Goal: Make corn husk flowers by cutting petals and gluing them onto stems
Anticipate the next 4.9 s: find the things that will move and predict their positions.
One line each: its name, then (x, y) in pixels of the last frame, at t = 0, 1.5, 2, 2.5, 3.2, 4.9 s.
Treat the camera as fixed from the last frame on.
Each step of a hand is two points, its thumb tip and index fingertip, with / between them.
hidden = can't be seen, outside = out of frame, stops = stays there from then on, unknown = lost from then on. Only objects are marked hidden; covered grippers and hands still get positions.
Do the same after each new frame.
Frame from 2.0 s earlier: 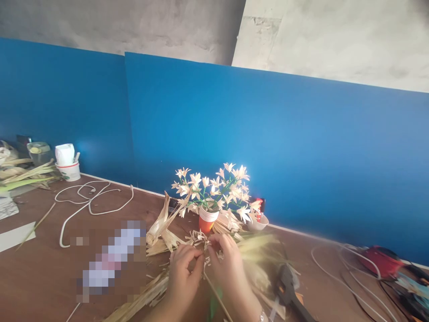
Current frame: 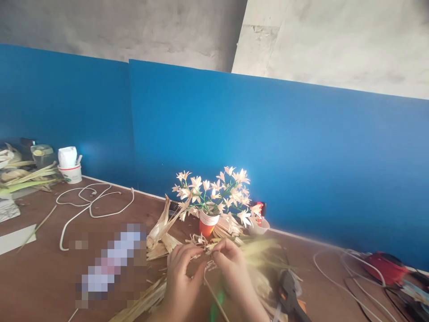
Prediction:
small corn husk petal: (204, 251) (197, 240) (203, 243) (205, 243) (205, 245) (207, 249)
black hot glue gun: (290, 294) (290, 294) (291, 296) (231, 283) (221, 283) (311, 314)
left hand: (202, 259)/(203, 253) (194, 245)/(192, 247) (201, 252)/(200, 253) (199, 252)/(201, 254) (196, 254)/(200, 259) (202, 256)/(200, 258)
right hand: (213, 253)/(218, 255) (224, 267)/(221, 273) (305, 316)/(296, 304) (220, 281)/(226, 289) (219, 279)/(222, 291) (316, 309)/(309, 317)

